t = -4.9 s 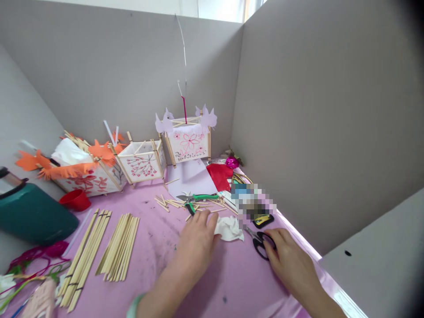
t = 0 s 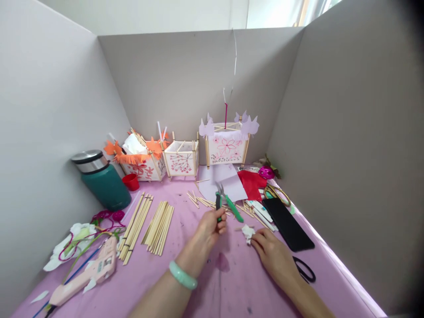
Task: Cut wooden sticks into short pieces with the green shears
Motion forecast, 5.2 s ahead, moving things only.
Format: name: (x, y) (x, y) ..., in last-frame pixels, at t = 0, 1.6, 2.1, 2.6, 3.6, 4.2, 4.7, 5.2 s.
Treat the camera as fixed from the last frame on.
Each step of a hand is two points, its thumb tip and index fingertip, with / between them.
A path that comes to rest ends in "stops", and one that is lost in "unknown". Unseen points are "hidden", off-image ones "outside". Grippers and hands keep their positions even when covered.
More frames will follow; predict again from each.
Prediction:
green-handled shears: (223, 201) (165, 195) (153, 197) (141, 199) (161, 198) (211, 203) (213, 233) (226, 253)
crumpled white tissue: (248, 233) (186, 198) (181, 196) (178, 187) (192, 188) (194, 191) stops
left hand: (225, 209)/(223, 213) (175, 213)/(173, 212) unknown
right hand: (252, 238)/(250, 240) (190, 206)/(187, 204) (181, 203)/(183, 198) (173, 191)/(175, 186) (187, 194)/(187, 191) (201, 202)/(204, 195) (217, 236)/(224, 243) (234, 257)/(238, 260)

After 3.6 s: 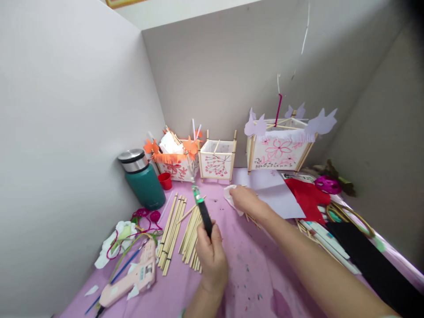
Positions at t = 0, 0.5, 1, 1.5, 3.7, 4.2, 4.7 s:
green-handled shears: (201, 207) (265, 221) (266, 259) (281, 288) (282, 292) stops
crumpled white tissue: (231, 196) (234, 200) (234, 200) (234, 200) (232, 188) (218, 200) (220, 207)
bunch of plain wooden sticks: (191, 238) (191, 238) (191, 238) (201, 242) (164, 245) (163, 244) (163, 238)
left hand: (216, 228)/(216, 224) (265, 264)/(264, 264) (190, 208)/(190, 206) (201, 226)/(190, 227) (169, 242)/(170, 243) (169, 242)/(168, 240) (169, 241)/(168, 239)
right hand: (227, 203)/(226, 198) (254, 220)/(254, 210) (277, 270)/(287, 281) (300, 302)/(305, 307) (210, 200)/(212, 193) (207, 210)/(207, 203) unknown

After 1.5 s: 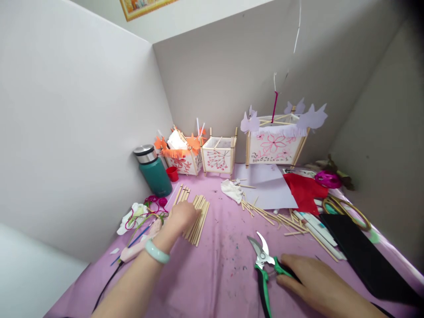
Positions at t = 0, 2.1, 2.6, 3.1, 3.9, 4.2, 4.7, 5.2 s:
crumpled white tissue: (231, 190) (230, 179) (217, 189) (219, 196) (222, 205) (229, 223) (295, 199) (310, 219)
bunch of plain wooden sticks: (197, 219) (170, 218) (168, 218) (169, 215) (168, 215) (172, 217) (201, 204) (207, 213)
left hand: (200, 210)/(191, 211) (173, 219)/(173, 220) (173, 219)/(172, 218) (172, 219)/(172, 217) (173, 218)/(172, 218) (176, 220)/(175, 218) (200, 211)/(202, 206) (212, 216)/(202, 211)
right hand: (278, 273)/(283, 278) (209, 189)/(211, 183) (206, 197)/(207, 191) unknown

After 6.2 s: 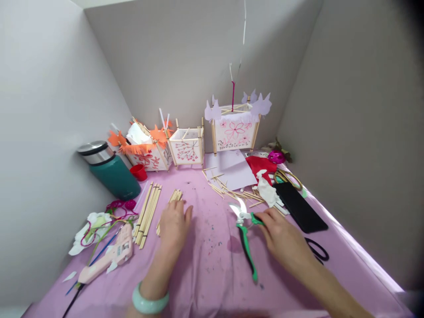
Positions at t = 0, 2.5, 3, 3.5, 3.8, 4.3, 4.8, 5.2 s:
green-handled shears: (246, 223) (233, 231) (235, 230) (241, 221) (250, 226) (257, 228) (249, 220) (244, 216)
bunch of plain wooden sticks: (172, 203) (170, 212) stops
left hand: (189, 208)/(185, 209) (211, 275)/(216, 281) (221, 272)/(224, 277) (235, 253)/(235, 251) (237, 256)/(239, 262) (227, 261)/(235, 261) (196, 256)/(201, 253) (195, 245)/(199, 245)

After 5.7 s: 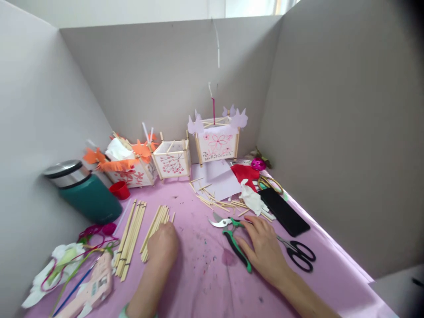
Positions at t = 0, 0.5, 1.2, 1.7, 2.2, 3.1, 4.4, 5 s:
single wooden stick: (172, 223) (191, 225) (202, 228) (199, 229) (192, 225) (196, 224) (195, 229) (194, 229)
gold-handled scissors: (270, 184) (270, 184) (264, 177) (271, 166) (285, 180) (222, 209) (223, 211) (223, 213)
left hand: (167, 232)/(170, 233) (191, 218)/(190, 222) (207, 215)/(204, 218) (202, 213)/(200, 213) (196, 208)/(197, 197) (202, 202)/(199, 196) (203, 204)/(206, 204) (202, 203)/(206, 206)
right hand: (238, 236)/(239, 223) (271, 209)/(269, 209) (260, 179)/(262, 174) (267, 168)/(269, 164) (281, 178)/(285, 168) (220, 221)/(221, 199) (221, 219)/(219, 202) (223, 218)/(219, 202)

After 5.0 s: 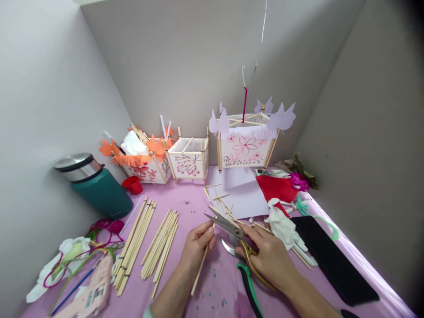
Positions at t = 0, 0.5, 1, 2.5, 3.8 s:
single wooden stick: (203, 259) (202, 259) (202, 260) (207, 230) (207, 227)
gold-handled scissors: (241, 237) (242, 236) (240, 236) (245, 221) (251, 225)
left hand: (216, 226)/(220, 227) (218, 228)/(222, 229) (219, 228)/(223, 229) (205, 233)/(206, 229) (206, 230)/(206, 228)
right hand: (241, 246)/(237, 223) (242, 247)/(238, 224) (239, 249)/(236, 223) (254, 230)/(251, 223) (314, 245)/(321, 222)

